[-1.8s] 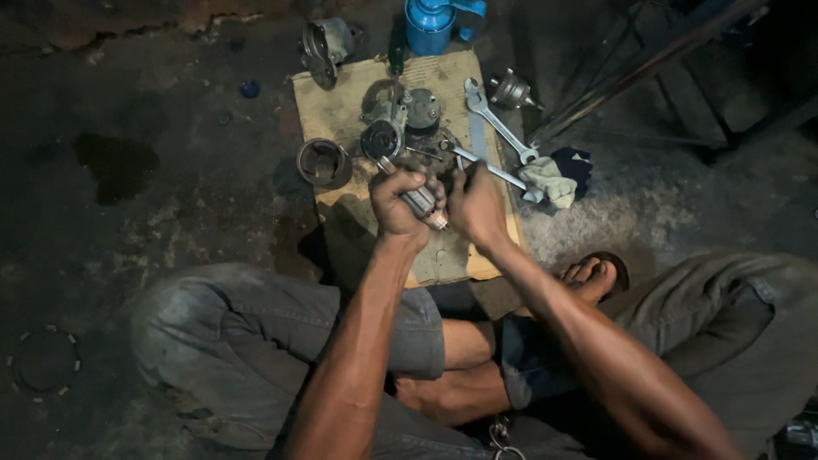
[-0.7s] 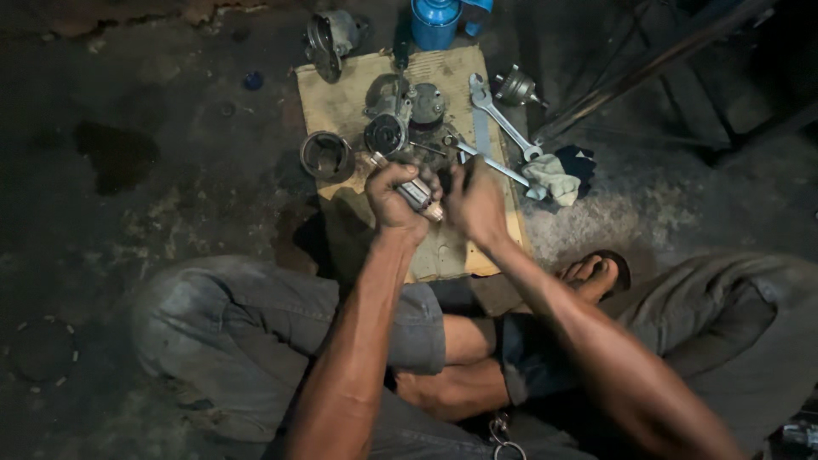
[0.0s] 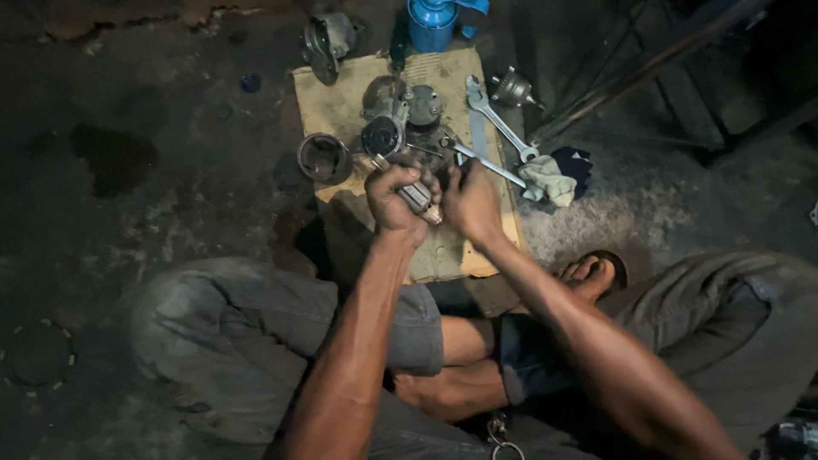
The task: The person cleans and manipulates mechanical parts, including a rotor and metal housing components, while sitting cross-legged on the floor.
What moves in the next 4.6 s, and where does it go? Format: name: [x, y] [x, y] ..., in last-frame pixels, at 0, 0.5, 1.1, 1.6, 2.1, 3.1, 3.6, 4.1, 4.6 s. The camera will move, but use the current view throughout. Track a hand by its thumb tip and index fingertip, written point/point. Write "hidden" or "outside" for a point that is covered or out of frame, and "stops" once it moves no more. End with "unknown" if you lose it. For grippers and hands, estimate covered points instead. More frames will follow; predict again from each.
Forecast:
strip of brown sandpaper: [449, 199] [454, 194] [448, 201] [452, 195] [452, 198] [467, 192] [443, 198] [453, 198] [443, 201]
left hand: [409, 172]/[412, 165] [412, 170]/[419, 165] [410, 169]/[415, 161] [412, 172]/[416, 165] [411, 173]/[416, 169] [399, 151]/[403, 153] [423, 165]/[417, 164] [418, 168]/[422, 171] [415, 161]/[420, 165]
right hand: [452, 165]/[464, 164] [462, 163]/[472, 169] [457, 173]/[463, 175] [460, 163]/[469, 165] [461, 160]/[466, 168] [477, 157]/[477, 172] [454, 172]/[464, 173] [463, 165]/[475, 170] [450, 169]/[459, 174]

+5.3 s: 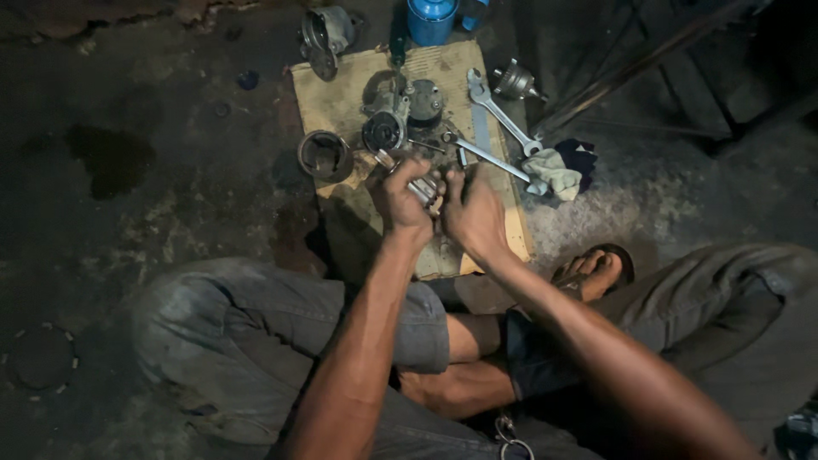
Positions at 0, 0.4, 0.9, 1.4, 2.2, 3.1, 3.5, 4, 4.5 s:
metal rotor with copper commutator: [418, 187] [419, 189] [420, 188] [415, 186] [408, 180] [404, 180] [404, 183] stops
left hand: [419, 162]/[423, 165] [419, 165]/[421, 165] [423, 168]/[421, 164] [415, 164]/[415, 159] [396, 152]/[406, 150] [397, 158]/[401, 156] [397, 157]/[401, 157] [391, 157]/[400, 153] [390, 164]/[399, 153]
right hand: [455, 176]/[468, 178] [454, 172]/[465, 175] [452, 179]/[463, 176] [454, 178]/[463, 174] [460, 163]/[464, 176] [454, 216]/[434, 193] [476, 218]/[450, 192] [477, 212]/[449, 194] [487, 213]/[462, 194]

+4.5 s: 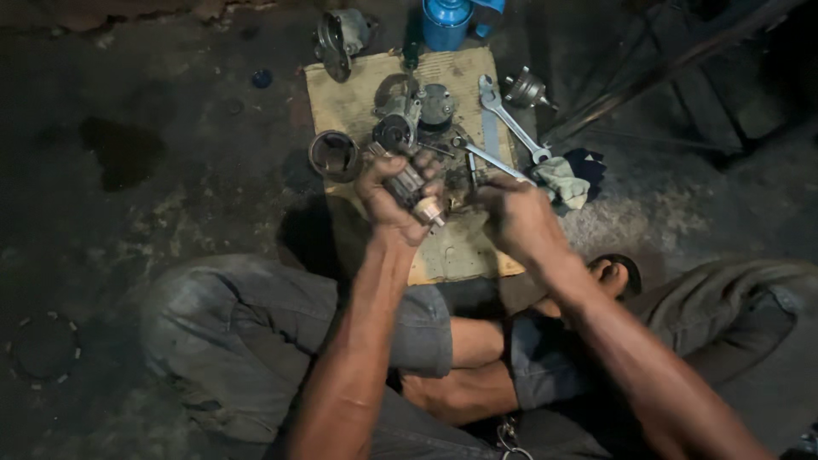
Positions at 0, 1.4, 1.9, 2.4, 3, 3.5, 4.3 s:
strip of brown sandpaper: [461, 208] [453, 188] [424, 221] [433, 214] [427, 213] [423, 214] [440, 195]
right hand: [494, 216]/[468, 196] [482, 203]/[473, 181] [436, 223]/[440, 201] [451, 217]/[444, 194] [442, 220]/[438, 198] [457, 218]/[438, 199] [453, 198]/[443, 184]

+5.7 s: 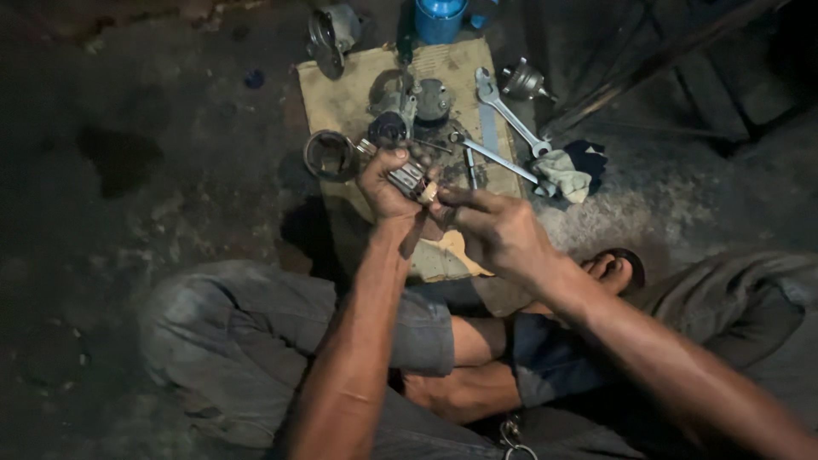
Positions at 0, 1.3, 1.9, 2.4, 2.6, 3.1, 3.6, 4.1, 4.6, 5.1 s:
strip of brown sandpaper: [428, 220] [421, 225] [436, 221] [440, 208] [437, 213] [444, 197] [486, 170] [456, 178] [458, 177] [442, 197]
left hand: [397, 152]/[405, 146] [395, 151]/[400, 150] [397, 155]/[402, 151] [395, 158]/[401, 150] [397, 154]/[403, 154] [403, 151]/[406, 150] [391, 159]/[400, 146] [404, 145]/[411, 143] [416, 143]/[419, 140] [429, 149]/[426, 145]
right hand: [465, 221]/[440, 211] [466, 228]/[436, 211] [466, 233]/[439, 219] [471, 225]/[446, 209] [484, 237]/[453, 213] [471, 205]/[449, 189] [509, 180]/[494, 166] [467, 177]/[462, 168] [469, 187]/[461, 167] [456, 207]/[438, 196]

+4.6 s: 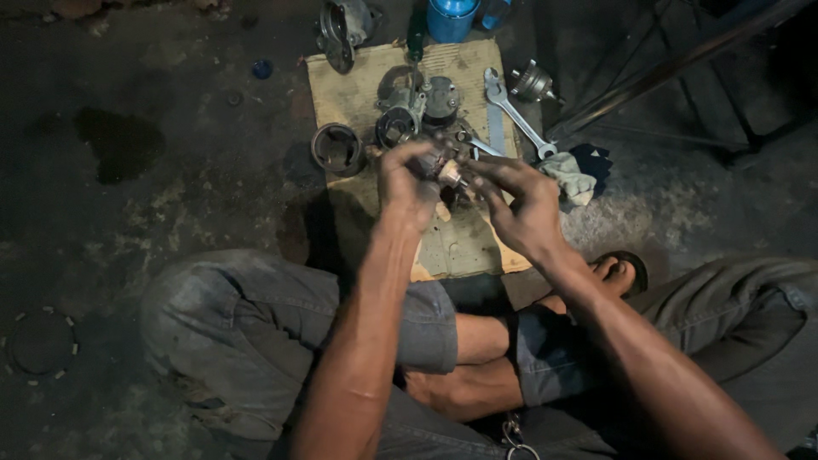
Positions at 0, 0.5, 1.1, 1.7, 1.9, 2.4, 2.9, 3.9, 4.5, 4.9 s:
strip of brown sandpaper: [468, 172] [452, 191] [453, 197] [455, 190] [458, 183] [460, 183] [466, 182] [497, 157] [474, 177] [465, 181]
left hand: [426, 137]/[429, 134] [439, 143]/[435, 139] [434, 123]/[442, 141] [431, 130]/[445, 135] [428, 137]/[429, 130] [428, 137]/[432, 131] [432, 139]/[430, 130] [432, 146]/[434, 131] [451, 141]/[448, 137] [453, 155]/[446, 145]
right hand: [478, 183]/[471, 163] [465, 203]/[448, 190] [476, 212]/[468, 188] [481, 206]/[467, 198] [488, 191]/[471, 172] [480, 191]/[474, 191] [490, 193]/[473, 196] [519, 151]/[509, 153] [491, 161]/[482, 170] [475, 157]/[488, 161]

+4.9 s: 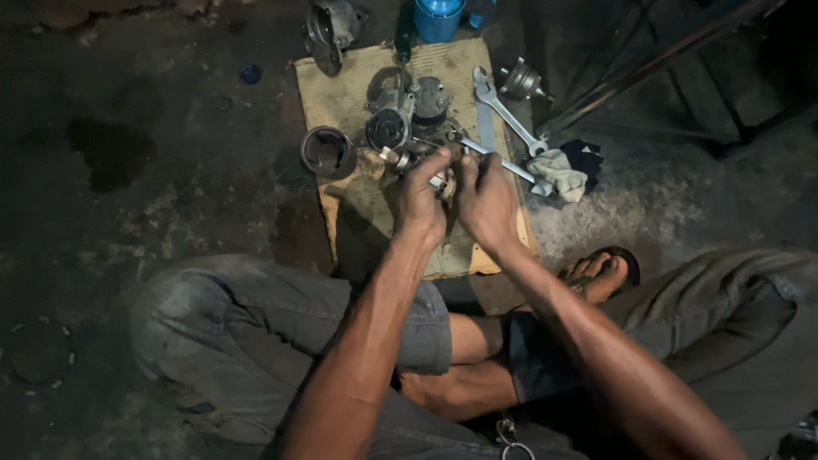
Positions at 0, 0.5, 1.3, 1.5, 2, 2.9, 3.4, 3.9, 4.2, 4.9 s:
strip of brown sandpaper: [459, 183] [457, 184] [460, 178] [460, 181] [473, 176] [463, 190] [468, 191] [457, 191] [462, 189] [457, 213]
left hand: [445, 158]/[438, 147] [444, 154]/[432, 150] [445, 167]/[436, 159] [444, 170]/[433, 160] [444, 174]/[432, 158] [442, 172]/[434, 154] [441, 182]/[434, 160] stops
right hand: [468, 159]/[481, 163] [466, 161]/[473, 167] [470, 155]/[477, 168] [470, 156]/[476, 169] [485, 152]/[480, 170] [470, 174]/[469, 185] [472, 171]/[476, 186] [462, 163]/[465, 172] [468, 171]/[468, 186] [469, 173]/[470, 176]

